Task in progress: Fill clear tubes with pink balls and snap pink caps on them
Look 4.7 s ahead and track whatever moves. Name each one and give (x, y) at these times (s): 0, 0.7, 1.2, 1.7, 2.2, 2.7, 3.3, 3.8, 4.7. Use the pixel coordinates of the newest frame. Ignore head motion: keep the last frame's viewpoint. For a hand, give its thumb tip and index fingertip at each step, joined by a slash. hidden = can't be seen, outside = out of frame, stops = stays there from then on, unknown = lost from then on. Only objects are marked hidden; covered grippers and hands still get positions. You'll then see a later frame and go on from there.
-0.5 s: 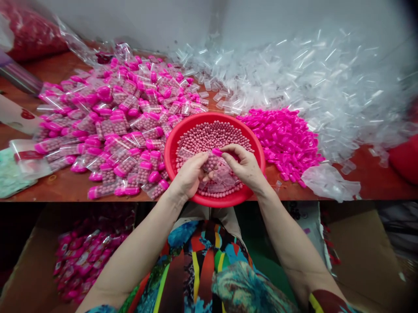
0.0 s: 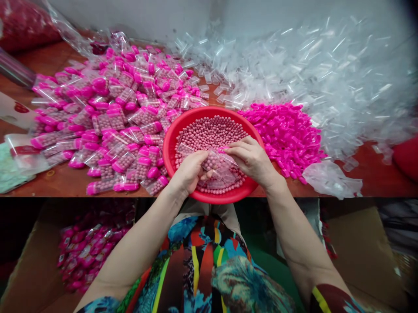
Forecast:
pink cap: (221, 151) (214, 152) (224, 162) (212, 149) (218, 153) hidden hidden hidden hidden
clear tube of pink balls: hidden hidden hidden hidden hidden hidden hidden (194, 138) (218, 153)
left hand: (211, 153)/(214, 160) (217, 155)/(218, 154) (226, 165)/(226, 164) (215, 152)/(216, 153) (221, 157)/(225, 155) (158, 110)/(155, 103) (177, 132)/(179, 128) (195, 140)/(192, 132) (221, 156)/(220, 146)
right hand: (229, 155)/(223, 155) (222, 159)/(213, 155) (236, 134)/(205, 128) (223, 129)/(215, 118) (211, 170)/(211, 145) (180, 152)/(184, 147) (202, 147)/(202, 148) (199, 141)/(200, 137) (228, 150)/(221, 148)

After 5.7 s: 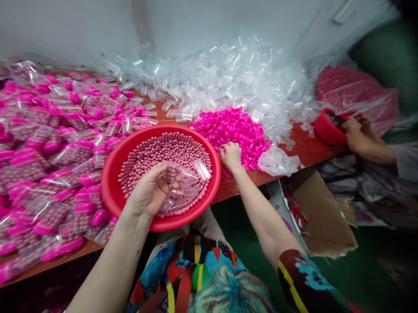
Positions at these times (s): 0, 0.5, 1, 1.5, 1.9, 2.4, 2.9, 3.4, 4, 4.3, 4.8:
clear tube of pink balls: (171, 175) (172, 172) (170, 175) (170, 176) (169, 182) (183, 183) (175, 187) (168, 174) hidden hidden hidden
pink cap: hidden (227, 132) (174, 164) (176, 164) (171, 170) (188, 179) (181, 180) (169, 161) hidden hidden hidden
clear tube of pink balls: hidden hidden hidden hidden hidden hidden hidden hidden (154, 182) (155, 174) (163, 156)
left hand: (169, 167)/(173, 164) (172, 169)/(174, 165) (175, 174)/(172, 167) (173, 172)/(175, 167) (172, 173)/(175, 169) (186, 183)/(189, 182) (189, 183)/(187, 184) (164, 163)/(170, 161) unknown
right hand: (221, 148)/(220, 148) (225, 131)/(225, 126) (183, 167)/(179, 160) (182, 165)/(174, 161) (178, 170)/(171, 166) (186, 152)/(173, 155) (170, 153)/(156, 150) (166, 182)/(162, 154) (162, 178)/(152, 177) (161, 178)/(162, 172) (161, 170)/(168, 163)

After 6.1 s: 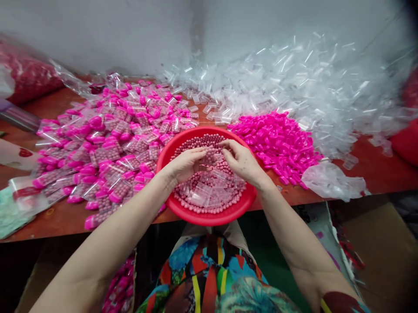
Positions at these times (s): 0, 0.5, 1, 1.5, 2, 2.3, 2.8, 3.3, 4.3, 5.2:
clear tube of pink balls: (212, 157) (201, 168) (200, 164) (208, 166) (207, 170) (204, 170) (231, 177) (233, 177) (222, 187) (221, 191)
pink cap: hidden hidden hidden hidden hidden hidden hidden (280, 177) (228, 175) (226, 181)
left hand: (210, 153)/(215, 151) (206, 162)/(208, 167) (203, 154)/(205, 160) (209, 152)/(213, 164) (216, 157)/(216, 172) (211, 154)/(211, 165) (235, 170)/(236, 170) (235, 178)/(238, 170) (230, 181)/(232, 182) (226, 182)/(226, 186)
right hand: (223, 152)/(218, 149) (209, 171)/(207, 164) (207, 167)/(207, 160) (216, 164)/(210, 163) (218, 175)/(215, 174) (226, 178)/(223, 177) (260, 182)/(258, 180) (281, 180)/(280, 180) (235, 180)/(228, 175) (221, 198)/(221, 173)

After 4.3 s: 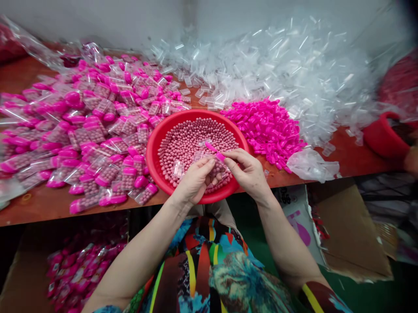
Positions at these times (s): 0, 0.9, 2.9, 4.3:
left hand: (221, 160)/(223, 162) (217, 161)/(217, 167) (143, 91)/(143, 90) (184, 161)/(188, 165)
right hand: (225, 160)/(219, 156) (212, 176)/(213, 154) (211, 153)/(206, 146) (192, 144)/(191, 146)

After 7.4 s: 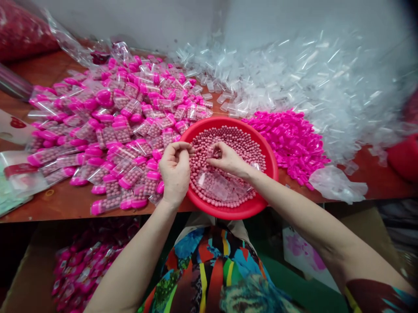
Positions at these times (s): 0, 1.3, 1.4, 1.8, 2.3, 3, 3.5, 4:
clear plastic tube: hidden (224, 159) (211, 153) (196, 144) (194, 145) hidden hidden hidden
left hand: (186, 150)/(189, 147) (221, 158)/(217, 153) (213, 154)/(209, 150) (196, 147)/(191, 140) (194, 148)/(188, 140) (205, 163)/(207, 158) (224, 187)/(223, 185) (213, 186)/(220, 186)
right hand: (209, 160)/(210, 152) (228, 167)/(226, 155) (231, 165)/(229, 154) (217, 159)/(214, 157) (218, 161)/(206, 154) (217, 167)/(207, 163) (217, 160)/(214, 160) (199, 154)/(200, 148)

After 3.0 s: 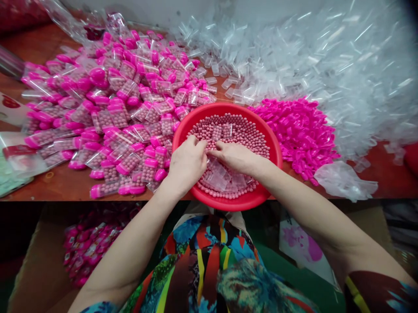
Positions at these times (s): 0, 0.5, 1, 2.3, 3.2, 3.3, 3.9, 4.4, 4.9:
clear plastic tube: hidden hidden hidden (208, 154) (197, 138) (197, 138) (201, 136) stops
left hand: (203, 152)/(206, 147) (222, 177)/(222, 176) (211, 176)/(218, 177) (218, 158)/(211, 133) (194, 139)/(194, 132) (193, 138)/(192, 132) (194, 138)/(193, 132) (193, 139)/(194, 134) (194, 141)/(196, 135)
right hand: (217, 157)/(207, 153) (217, 149)/(214, 150) (198, 143)/(199, 137) (216, 171)/(206, 155) (206, 161)/(201, 163) (204, 164)/(198, 162) (204, 148)/(206, 137) (209, 154)/(212, 142) (222, 157)/(220, 158)

